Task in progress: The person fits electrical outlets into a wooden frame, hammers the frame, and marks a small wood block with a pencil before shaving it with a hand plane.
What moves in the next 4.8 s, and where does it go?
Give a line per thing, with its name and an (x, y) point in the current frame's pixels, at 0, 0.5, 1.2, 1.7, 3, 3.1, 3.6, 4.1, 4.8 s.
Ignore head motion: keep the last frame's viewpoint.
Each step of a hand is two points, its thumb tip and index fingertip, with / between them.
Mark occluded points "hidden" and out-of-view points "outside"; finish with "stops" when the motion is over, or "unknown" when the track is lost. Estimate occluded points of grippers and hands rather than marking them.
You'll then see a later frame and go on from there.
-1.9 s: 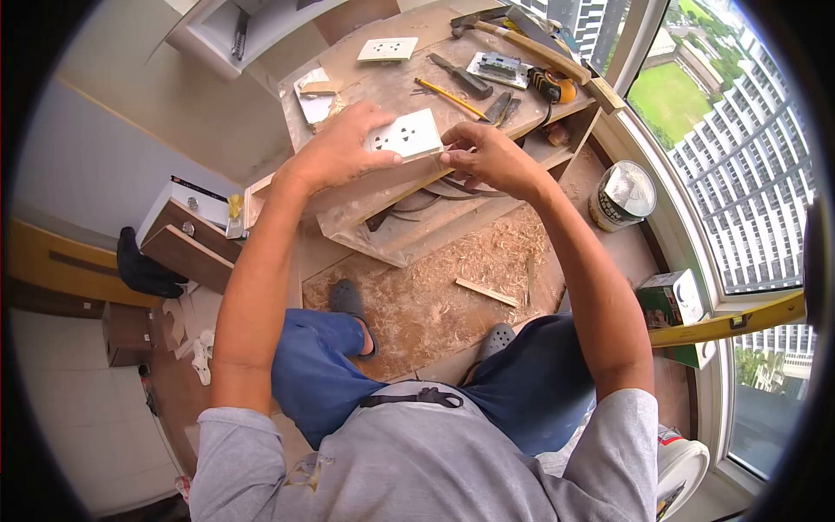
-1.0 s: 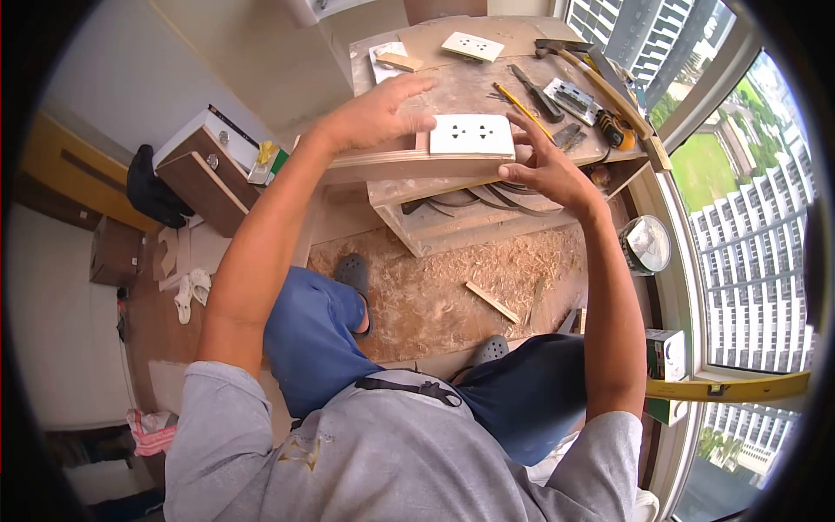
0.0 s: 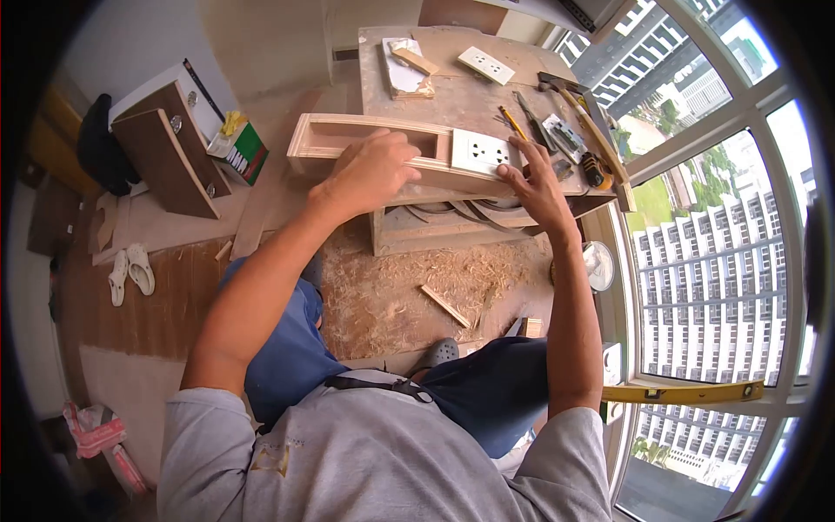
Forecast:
white double outlet: (564, 137) (562, 136) (446, 86) (412, 130) (411, 139) stops
left hand: (415, 172)/(411, 154) (402, 165)/(400, 124) (459, 121)/(458, 58) (401, 157)/(417, 110) (392, 155)/(383, 117) (397, 151)/(383, 115) (388, 152)/(384, 120) (390, 152)/(389, 118) (411, 175)/(423, 114)
right hand: (499, 163)/(511, 137) (571, 125)/(577, 107) (449, 90)/(451, 69) (529, 136)/(530, 119) (516, 153)/(523, 140) (503, 169)/(516, 139) (500, 176)/(512, 138) (498, 175)/(509, 138) (546, 121)/(512, 113)

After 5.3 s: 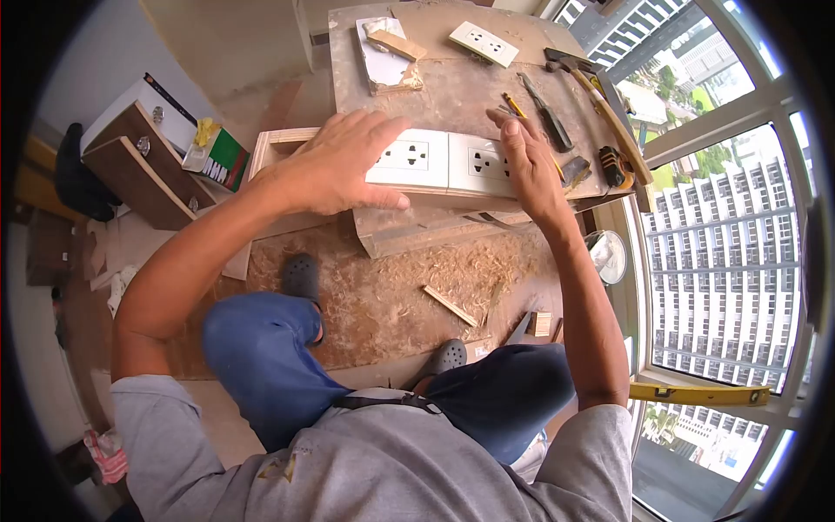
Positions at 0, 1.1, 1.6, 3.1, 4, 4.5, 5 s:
white double outlet: (407, 158) (398, 159) (399, 156) (429, 158) stops
long plywood frame: (390, 177) (397, 193) (396, 189) (410, 181) (425, 186) (421, 187) (408, 185)
wooden-handled claw hammer: (601, 106) (601, 106) (601, 106) (607, 111) (568, 260) (561, 252) (568, 253)
left hand: (402, 203)/(405, 118) (365, 189)/(352, 144) (366, 157)/(347, 165) (455, 203)/(454, 121) (464, 190)/(455, 128) stops
right hand: (510, 120)/(496, 110) (529, 190)/(528, 140) (518, 201)/(522, 144) (629, 114)/(629, 110) (576, 247)/(560, 246) (569, 241)/(552, 234) (580, 238)/(562, 232)

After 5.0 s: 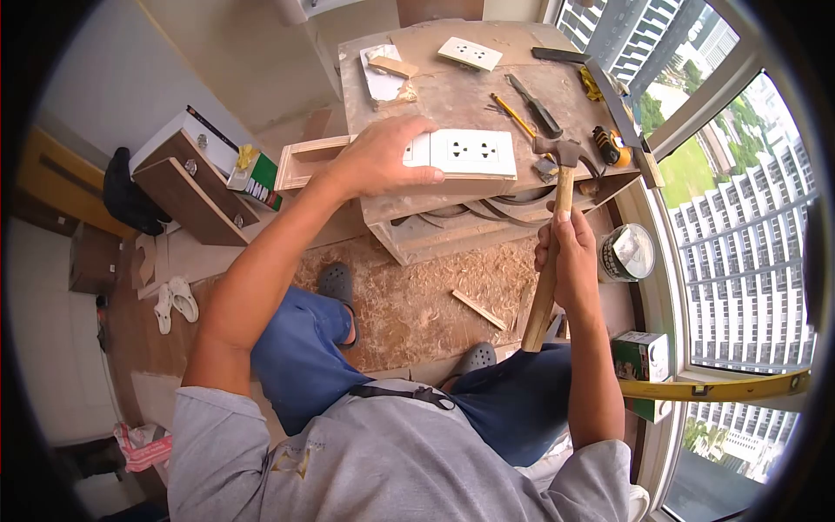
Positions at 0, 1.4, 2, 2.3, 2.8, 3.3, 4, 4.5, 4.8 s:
white double outlet: (412, 150) (412, 149) (410, 150) (409, 149) (379, 154) stops
long plywood frame: (395, 172) (396, 171) (390, 169) (388, 169) (378, 179) stops
wooden-handled claw hammer: (558, 224) (547, 228) (558, 229) (549, 230) (602, 116) (576, 138) (554, 123) stops
left hand: (438, 174)/(432, 125) (437, 171)/(429, 127) (436, 174)/(426, 126) (436, 174)/(426, 128) (345, 156)/(335, 124) (348, 172)/(338, 152) (354, 160)/(345, 164) (318, 151)/(317, 147) (353, 153)/(338, 130)
right hand: (563, 206)/(549, 205) (556, 209)/(544, 212) (572, 208)/(554, 204) (553, 208)/(538, 208) (587, 114)/(595, 92) (539, 95)/(552, 80) (457, 169)/(462, 125) (463, 171)/(459, 121) (465, 169)/(460, 121)

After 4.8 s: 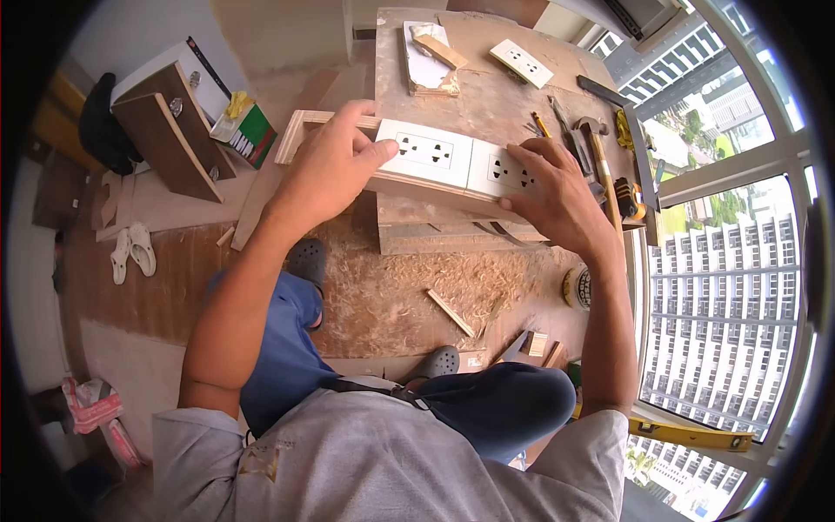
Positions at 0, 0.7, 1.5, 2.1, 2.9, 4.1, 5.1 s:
white double outlet: (505, 172) (537, 142) (570, 67) (587, 105) stops
white double outlet: (424, 151) (401, 112) (507, 28) (503, 43) stops
long plywood frame: (412, 176) (423, 167) (423, 167) (423, 167) (429, 167) (420, 159) (416, 159)
wooden-handled claw hammer: (605, 176) (605, 176) (605, 176) (605, 176) (605, 176) (553, 253) (539, 249)
left hand: (393, 146)/(375, 111) (355, 106)/(353, 93) (469, 12)/(466, 14) (496, 78)/(477, 79) (443, 193)/(434, 168) (458, 187)/(441, 164) (453, 184)/(441, 167)
right hand: (509, 197)/(516, 144) (532, 174)/(544, 120) (567, 69)/(584, 70) (561, 113)/(560, 115) (651, 151)/(650, 151) (558, 196)/(541, 201) (564, 184)/(547, 188)

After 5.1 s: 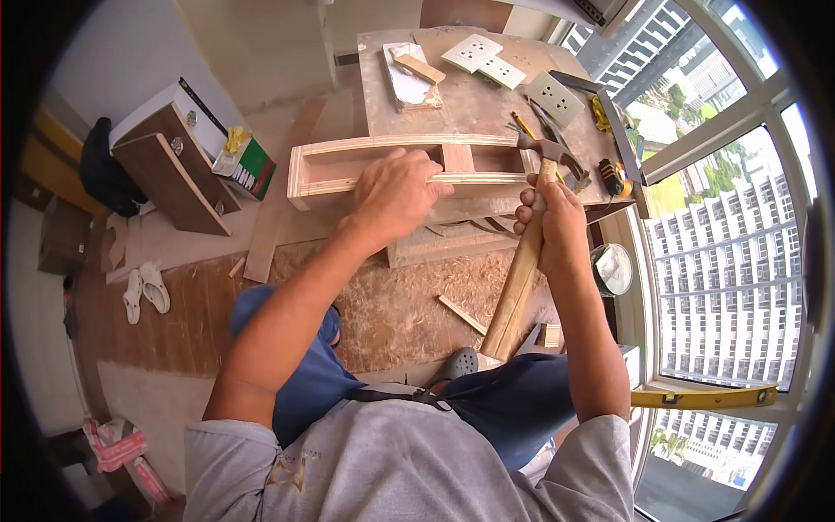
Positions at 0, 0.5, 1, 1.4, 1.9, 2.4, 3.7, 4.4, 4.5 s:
white double outlet: (553, 98) (553, 98) (553, 98) (553, 98) (553, 98) (562, 90) (479, 148) (486, 163) (484, 162)
wooden-handled claw hammer: (531, 231) (526, 241) (523, 240) (614, 207) (614, 173) (594, 183) stops
left hand: (447, 186)/(434, 173) (450, 187)/(433, 178) (447, 187)/(433, 174) (441, 168)/(416, 183) (438, 168)/(426, 179) (430, 189)/(424, 174) (414, 189)/(401, 177) stops
right hand: (545, 171)/(531, 177) (529, 182)/(514, 188) (513, 187)/(499, 195) (608, 170)/(607, 168) (607, 163)/(611, 161) (566, 103)/(578, 92) (501, 173)/(488, 131) (500, 176)/(488, 144) (501, 174)/(490, 146)

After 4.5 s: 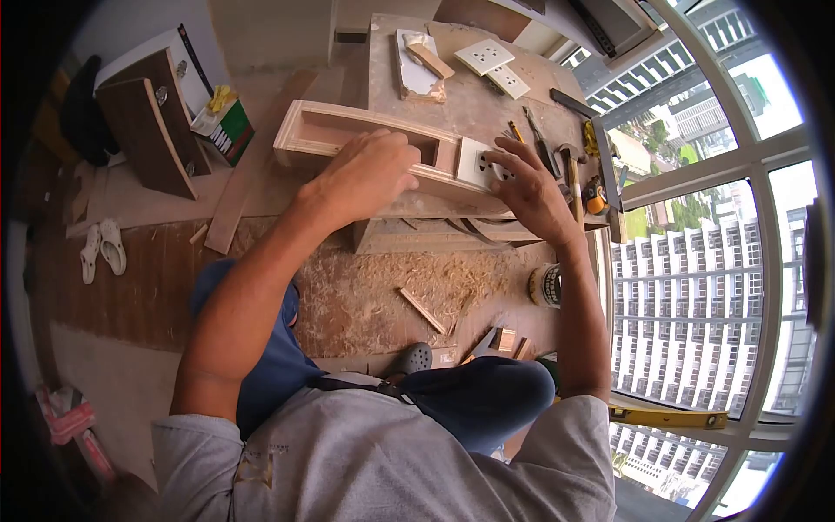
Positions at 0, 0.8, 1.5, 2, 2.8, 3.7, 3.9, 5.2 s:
white double outlet: (488, 166) (502, 175) (503, 174) (489, 169) stops
white double outlet: (484, 56) (484, 56) (484, 56) (484, 56) (484, 56) (516, 46) (450, 84) (420, 145)
long plywood frame: (395, 154) (409, 161) (407, 158) (401, 154) (414, 155) (406, 157) (406, 157) (402, 165)
left hand: (412, 179)/(401, 164) (461, 187)/(467, 153) (468, 181)/(471, 162) (420, 177)/(424, 145) (443, 148)/(445, 120) (510, 68)/(498, 54) (441, 115)/(455, 69) (401, 166)/(417, 114)
right hand: (498, 180)/(493, 150) (540, 188)/(528, 182) (532, 205)/(525, 200) (527, 192)/(527, 178) (602, 237)/(583, 228) (540, 259)/(540, 254) (543, 251)/(539, 246) (523, 177)/(524, 166)

